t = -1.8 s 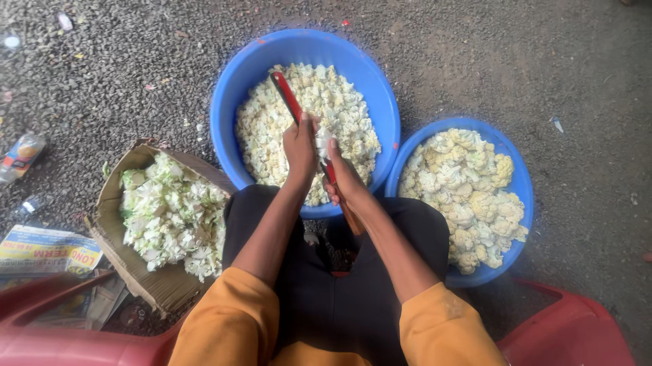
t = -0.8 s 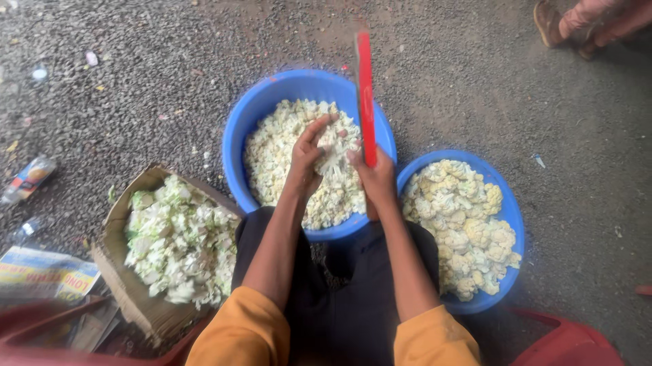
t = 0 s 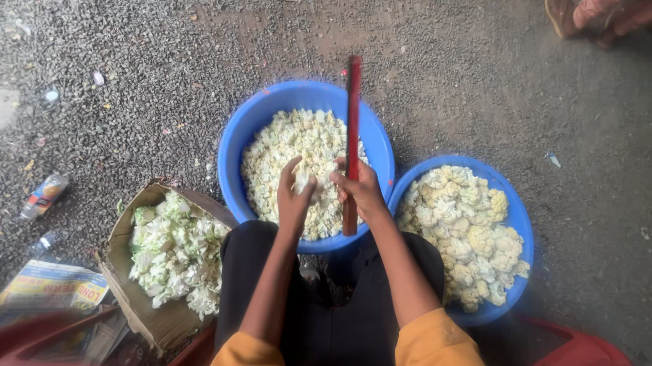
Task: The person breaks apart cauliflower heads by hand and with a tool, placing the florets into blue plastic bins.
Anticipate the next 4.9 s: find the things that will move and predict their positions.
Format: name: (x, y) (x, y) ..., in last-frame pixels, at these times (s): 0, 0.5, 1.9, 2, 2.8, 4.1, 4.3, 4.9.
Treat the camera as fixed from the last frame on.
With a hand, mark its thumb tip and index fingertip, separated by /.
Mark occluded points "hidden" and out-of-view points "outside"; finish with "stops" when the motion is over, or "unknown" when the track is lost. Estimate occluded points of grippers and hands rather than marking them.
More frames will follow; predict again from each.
long red knife with wooden handle: (352, 145) (346, 148) (330, 143) (331, 142) (325, 155) (337, 154) (344, 147) (343, 150)
cauliflower chunk: (305, 181) (327, 177) (310, 172) (315, 170) (317, 161) (312, 174) (316, 173) (299, 174)
left hand: (312, 182)/(299, 161) (326, 179)/(330, 173) (305, 157)/(308, 149) (308, 154)/(310, 150) (319, 162)/(318, 152) (301, 161)/(314, 140) (306, 159)/(321, 148) (297, 156)/(305, 160)
right hand: (332, 175)/(335, 162) (333, 172)/(332, 170) (335, 170)/(333, 168) (335, 170)/(333, 170) (332, 176)/(336, 178) (323, 183)/(327, 171) (328, 180)/(335, 169) (330, 186)/(335, 176)

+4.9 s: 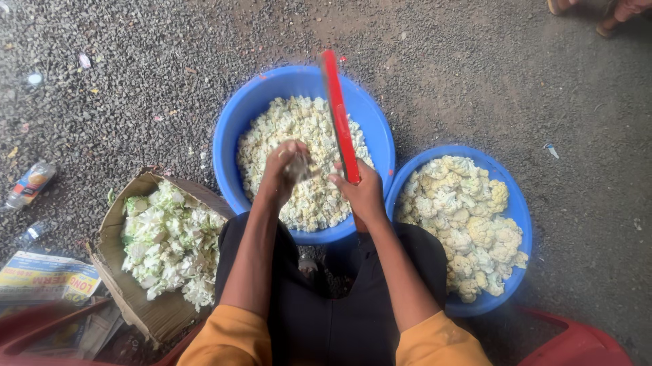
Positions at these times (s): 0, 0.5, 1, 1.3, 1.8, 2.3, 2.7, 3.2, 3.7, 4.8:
long red knife with wooden handle: (344, 140) (344, 139) (343, 149) (348, 157) (339, 156) (302, 136) (367, 139) (311, 146) (313, 148) (333, 156)
cauliflower chunk: (298, 165) (325, 163) (332, 164) (334, 173) (329, 170) (333, 160) (337, 151) (304, 151) (311, 158) (311, 156)
left hand: (297, 146)/(305, 150) (323, 170)/(328, 165) (330, 164)/(333, 155) (337, 172)/(342, 161) (325, 166)/(330, 163) (305, 144)/(315, 130) (325, 141)/(341, 120) (276, 131)/(303, 129) (288, 137)/(317, 136) (315, 147)/(313, 147)
right hand: (330, 178)/(336, 168) (330, 165)/(335, 166) (332, 158)/(328, 169) (343, 165)/(333, 175) (349, 157)/(337, 177) (310, 187)/(316, 164) (348, 159)/(349, 154) (321, 174)/(324, 177) (319, 177)/(322, 167) (327, 168)/(323, 173)

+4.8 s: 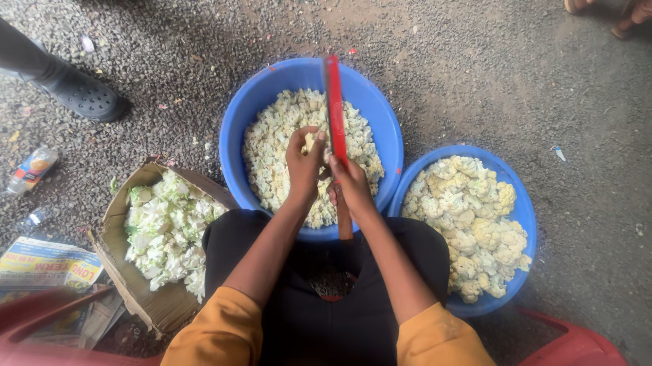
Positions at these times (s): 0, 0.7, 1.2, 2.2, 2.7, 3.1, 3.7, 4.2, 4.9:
long red knife with wooden handle: (339, 146) (341, 136) (326, 137) (321, 139) (296, 136) (351, 119) (376, 121) (361, 131) (363, 123)
cauliflower chunk: (317, 145) (311, 146) (316, 151) (335, 153) (315, 168) (324, 145) (339, 143) (331, 135) (323, 130)
left hand: (322, 137)/(320, 136) (299, 124)/(306, 125) (320, 124)/(336, 124) (318, 116)/(333, 144) (279, 109)/(319, 124) (317, 113)/(325, 120) (343, 147)/(343, 138) (332, 138)/(327, 127) (329, 138)/(325, 121)
right hand: (333, 159)/(328, 164) (335, 163)/(333, 160) (334, 163)/(328, 163) (336, 157)/(328, 186) (304, 174)/(304, 192) (329, 155)/(339, 153) (353, 149)/(356, 141) (340, 155)/(345, 146) (350, 148)/(347, 148)

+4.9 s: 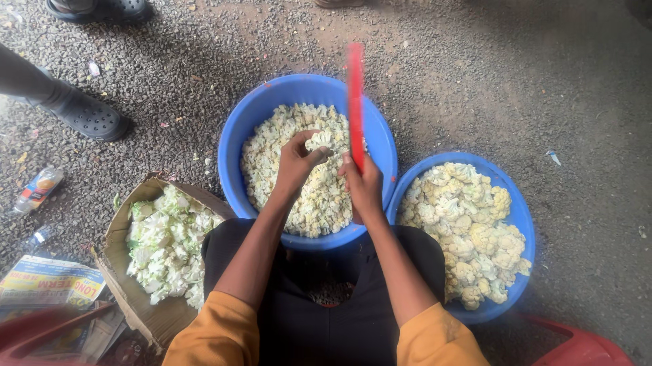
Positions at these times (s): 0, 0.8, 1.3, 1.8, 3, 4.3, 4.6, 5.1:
long red knife with wooden handle: (357, 134) (329, 142) (345, 138) (355, 135) (347, 133) (355, 132) (389, 128) (380, 125)
cauliflower chunk: (319, 142) (322, 149) (325, 151) (330, 152) (327, 144) (336, 158) (360, 155) (336, 155)
left hand: (325, 150)/(321, 134) (331, 155)/(329, 146) (328, 154)/(326, 144) (331, 158)/(328, 142) (326, 146)/(328, 136) (327, 161)/(331, 154) (328, 160)/(334, 156) (304, 133)/(320, 140)
right hand: (345, 158)/(343, 158) (337, 167)/(340, 164) (339, 158)/(332, 166) (336, 159)/(337, 158) (350, 158)/(344, 157) (333, 165)/(342, 150) (368, 147)/(364, 146) (357, 148)/(357, 143)

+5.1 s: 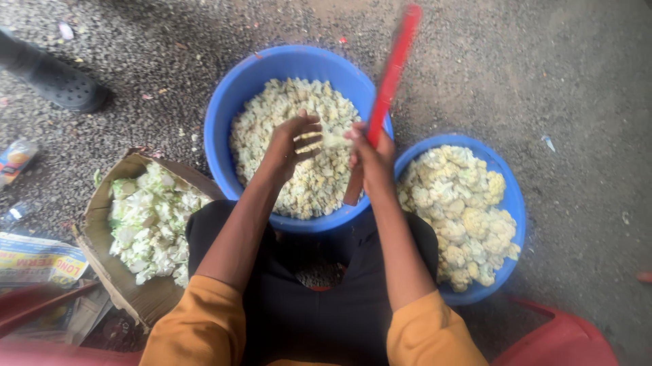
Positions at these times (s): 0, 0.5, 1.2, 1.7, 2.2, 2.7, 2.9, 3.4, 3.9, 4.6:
long red knife with wooden handle: (381, 109) (433, 117) (425, 124) (344, 124) (310, 141) (316, 150) (312, 153) (317, 147) (302, 133) (358, 120)
cauliflower chunk with white stem: hidden hidden (352, 159) (303, 149) (295, 139) (310, 159) (312, 157) (316, 153) (294, 142) (327, 131)
left hand: (300, 115)/(316, 123) (323, 130)/(319, 123) (354, 166)/(348, 154) (279, 121)/(304, 116) (264, 113)/(295, 115) (310, 120)/(327, 132) (312, 120)/(319, 143) (278, 113)/(315, 132) (281, 113)/(298, 113) (327, 142)/(320, 121)
right hand: (356, 133)/(356, 128) (404, 130)/(401, 129) (404, 133)/(400, 134) (337, 148)/(327, 151) (309, 165)/(306, 179) (326, 156)/(321, 184) (326, 148)/(317, 186) (334, 146)/(318, 181) (286, 172)/(299, 168) (329, 146)/(335, 139)

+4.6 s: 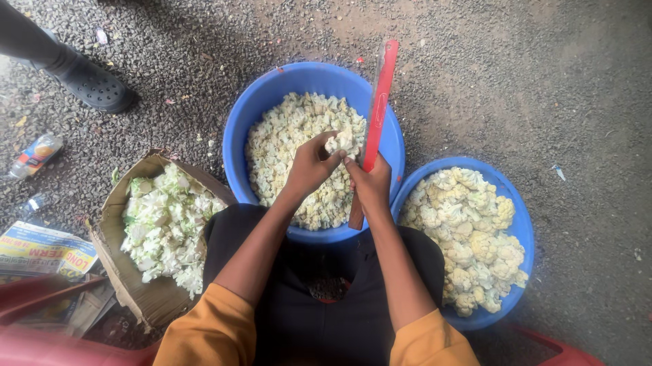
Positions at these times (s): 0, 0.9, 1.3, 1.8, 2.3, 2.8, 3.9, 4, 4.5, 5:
long red knife with wooden handle: (374, 135) (369, 128) (366, 128) (351, 140) (337, 129) (334, 135) (336, 139) (334, 138) (355, 133) (340, 134)
cauliflower chunk with white stem: (343, 143) (345, 155) (340, 149) (316, 132) (325, 130) (332, 147) (329, 146) (331, 148) (336, 149) (328, 142)
left hand: (342, 154)/(336, 133) (339, 166)/(343, 141) (341, 159)/(344, 138) (323, 137)/(321, 120) (330, 137)/(333, 123) (338, 151)/(345, 148) (333, 153)/(337, 135) (334, 155)/(339, 136) (333, 151)/(342, 137) (330, 145)/(332, 132)
right hand: (344, 158)/(351, 151) (346, 163)/(354, 146) (345, 161)/(353, 150) (337, 166)/(349, 162) (345, 155)/(345, 157) (340, 162)/(339, 161) (341, 164)/(341, 170) (340, 165)/(341, 170) (349, 156)/(340, 168) (342, 161)/(336, 167)

